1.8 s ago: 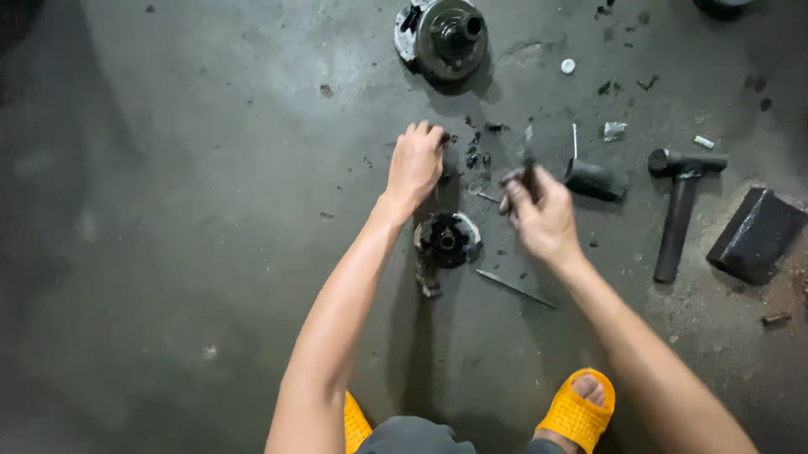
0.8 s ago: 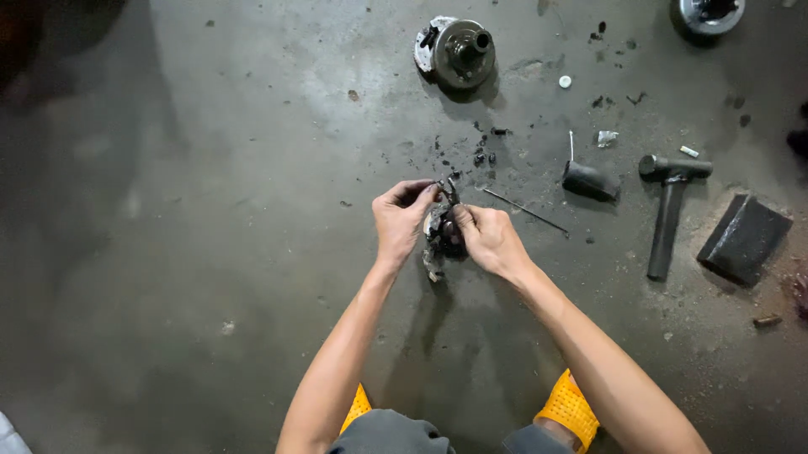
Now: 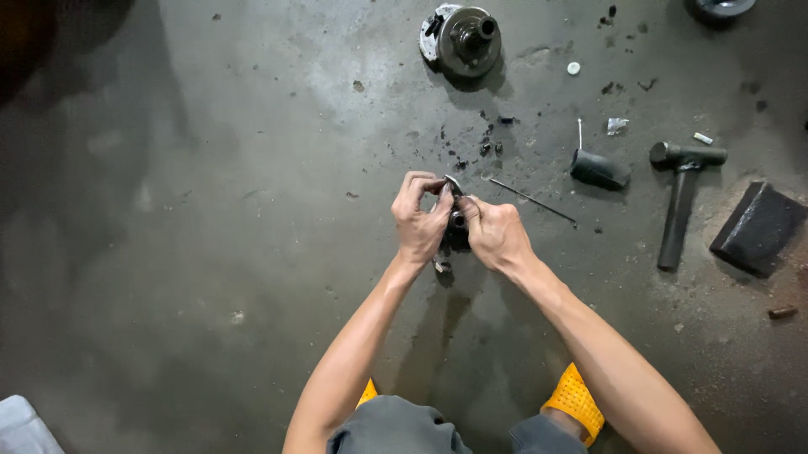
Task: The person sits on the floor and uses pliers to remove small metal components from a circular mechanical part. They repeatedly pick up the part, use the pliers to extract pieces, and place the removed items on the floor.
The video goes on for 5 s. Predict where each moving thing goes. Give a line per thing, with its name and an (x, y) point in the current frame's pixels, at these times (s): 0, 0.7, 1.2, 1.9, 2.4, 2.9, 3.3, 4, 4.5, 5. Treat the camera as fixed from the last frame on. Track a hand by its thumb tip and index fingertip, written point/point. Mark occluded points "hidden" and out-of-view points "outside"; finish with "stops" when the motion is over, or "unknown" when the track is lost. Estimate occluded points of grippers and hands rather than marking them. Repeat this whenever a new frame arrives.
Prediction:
round clutch assembly with curved shoes: (456, 227) (456, 227) (434, 222) (433, 215) (428, 211) (434, 214) (433, 211) (444, 212) (436, 209) (433, 211)
black-handled pliers: (460, 195) (465, 187) (454, 188) (449, 196) (476, 192) (436, 185) (444, 183) (470, 197) (456, 206) (449, 198)
left hand: (449, 182)/(445, 184) (421, 242)/(418, 239) (427, 222)/(429, 222) (437, 218)/(438, 221) (416, 212)/(414, 213) (403, 217)/(403, 217) (419, 192)/(420, 190) (443, 192)/(437, 193) (439, 203)/(438, 191) (436, 203)/(438, 190)
right hand: (464, 202)/(466, 222) (466, 200)/(469, 216) (455, 208)/(455, 219) (443, 214)/(449, 227) (486, 208)/(491, 207) (448, 202)/(452, 193) (450, 200)/(446, 185) (472, 210)/(472, 218) (466, 199)/(468, 217) (458, 191)/(464, 209)

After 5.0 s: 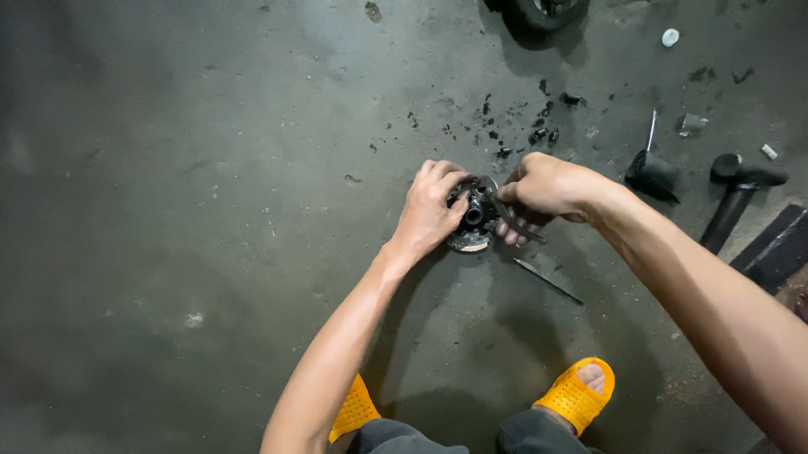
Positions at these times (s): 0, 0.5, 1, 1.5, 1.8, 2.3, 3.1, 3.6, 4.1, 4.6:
round clutch assembly with curved shoes: (472, 216) (471, 216) (472, 214) (471, 200) (467, 197) (462, 195) (466, 206) (452, 181) (459, 185) (435, 180)
black-handled pliers: (504, 211) (504, 207) (509, 210) (590, 148) (653, 208) stops
left hand: (466, 195)/(472, 179) (466, 193)/(470, 179) (467, 193)/(472, 177) (475, 238)/(456, 177) (470, 233)/(457, 174) (468, 231)/(453, 176) (470, 238)/(457, 182) (452, 221)/(487, 164) (462, 225)/(487, 161) (486, 179)/(483, 170)
right hand: (503, 189)/(505, 212) (501, 187)/(504, 211) (501, 189)/(512, 218) (583, 154)/(583, 160) (580, 209)/(582, 194) (518, 195)/(517, 191) (495, 191)/(490, 181) (541, 182)/(538, 169) (545, 128)/(553, 125) (513, 169)/(526, 171)

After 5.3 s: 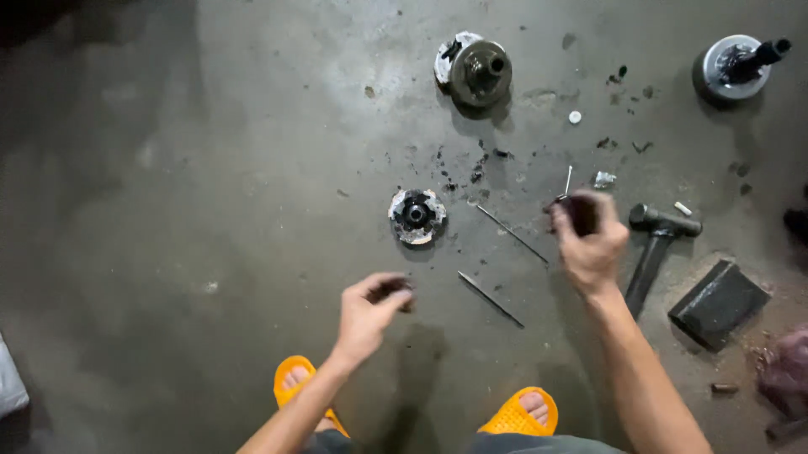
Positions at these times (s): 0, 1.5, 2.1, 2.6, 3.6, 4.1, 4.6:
black-handled pliers: (571, 212) (438, 266) (435, 259) (443, 210) (441, 248) (433, 238) (512, 203)
left hand: (412, 296)/(407, 281) (427, 264)/(430, 249) (395, 251)/(394, 244) (378, 229)/(376, 225) (413, 234)/(412, 233) (416, 236)/(414, 234) (427, 202)/(431, 188)
right hand: (555, 207)/(570, 197) (434, 281)/(445, 291) (434, 270)/(438, 284) (438, 223)/(442, 227) (439, 258)/(434, 273) (433, 246)/(429, 262) (495, 216)/(489, 214)

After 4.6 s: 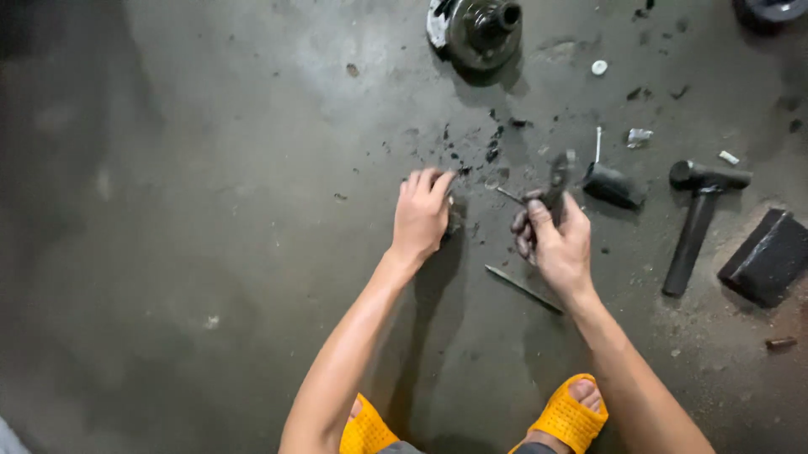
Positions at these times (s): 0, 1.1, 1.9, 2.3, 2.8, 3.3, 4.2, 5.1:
round clutch assembly with curved shoes: (444, 219) (444, 219) (444, 219) (444, 219) (423, 206) (431, 196) (430, 197) (443, 196)
black-handled pliers: (558, 187) (452, 250) (459, 254) (478, 238) (475, 221) (492, 228) (455, 223) (481, 231)
small dark metal spring: hidden (434, 234) (436, 240) (402, 232) hidden hidden hidden (441, 196)
left hand: (450, 190)/(454, 174) (435, 246)/(434, 228) (446, 254)/(446, 238) (402, 237)/(399, 233) (413, 213)/(407, 208) (437, 216)/(436, 214) (440, 215)/(437, 215) (437, 199)/(440, 187)
right hand: (537, 202)/(529, 200) (458, 255)/(467, 274) (454, 271)/(471, 285) (474, 238)/(476, 250) (465, 230)/(456, 247) (488, 238)/(474, 251) (453, 235)/(460, 254) (484, 241)/(476, 247)

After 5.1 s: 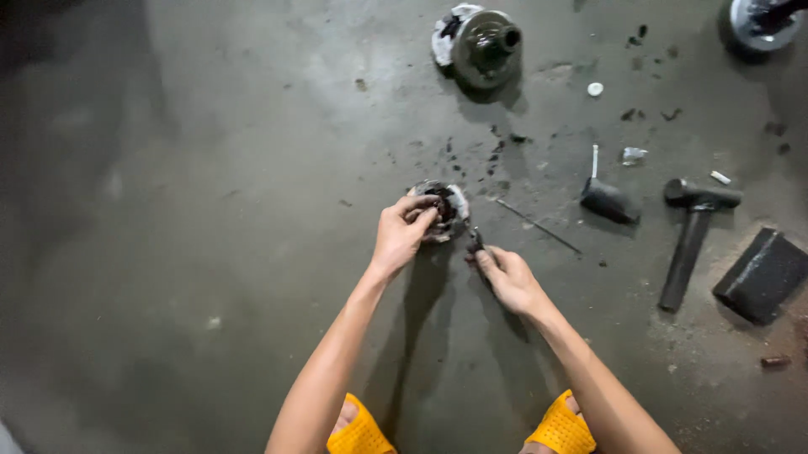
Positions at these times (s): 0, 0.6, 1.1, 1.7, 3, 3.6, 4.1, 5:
round clutch assembly with curved shoes: (439, 209) (438, 206) (438, 206) (438, 206) (441, 209) (446, 213) (450, 246) (463, 242)
black-handled pliers: (477, 245) (453, 271) (458, 276) (477, 198) (477, 236) (539, 175) stops
thin metal hook rod: (539, 227) (539, 227) (539, 227) (539, 227) (539, 227) (539, 227) (512, 237) (453, 260)
small dark metal spring: (438, 209) (430, 250) (436, 256) (408, 244) hidden hidden hidden hidden
left hand: (433, 212)/(437, 200) (443, 264)/(444, 249) (449, 275)/(451, 256) (405, 249)/(405, 244) (450, 228)/(448, 227) (454, 241)/(429, 193) (453, 276)/(435, 216) (452, 248)/(439, 231)
right hand: (479, 255)/(472, 259) (457, 273)/(478, 290) (459, 285)/(475, 299) (473, 201)/(482, 210) (480, 245)/(470, 252) (539, 202)/(554, 190) (539, 243)/(541, 235) (479, 266)/(478, 264)

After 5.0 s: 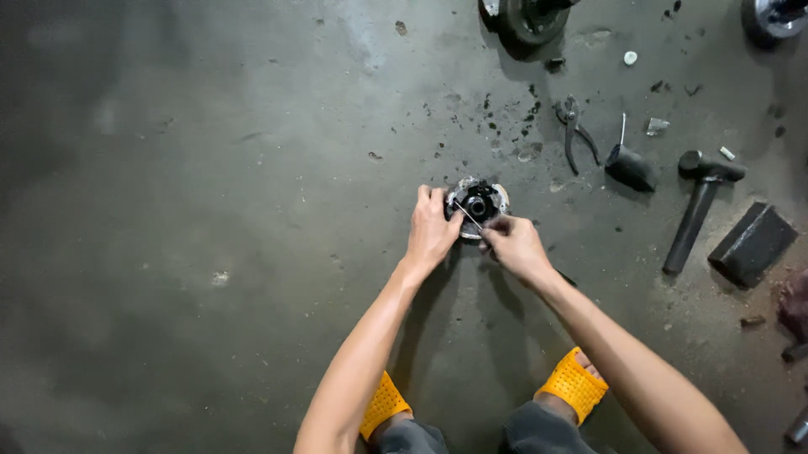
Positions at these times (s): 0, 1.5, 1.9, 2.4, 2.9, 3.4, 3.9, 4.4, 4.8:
round clutch assembly with curved shoes: (476, 208) (468, 231) (469, 225) (480, 233) (490, 230) (500, 216) stops
thin metal hook rod: (477, 223) hidden hidden hidden hidden (529, 200) (489, 212) (469, 221) hidden
left hand: (461, 215)/(449, 196) (457, 214)/(453, 220) (470, 216)/(454, 211) (469, 214)/(466, 201) (482, 218)/(472, 207) (489, 222)/(474, 201) (486, 220)/(474, 199) (486, 218)/(476, 204) (489, 218)/(474, 210)
right hand: (485, 235)/(482, 233) (461, 226)/(472, 225) (465, 213)/(470, 211) (457, 209)/(461, 206) (467, 194)/(470, 194) (532, 213)/(532, 210) (510, 227)/(506, 220) (501, 227)/(498, 224) (502, 220)/(507, 222)

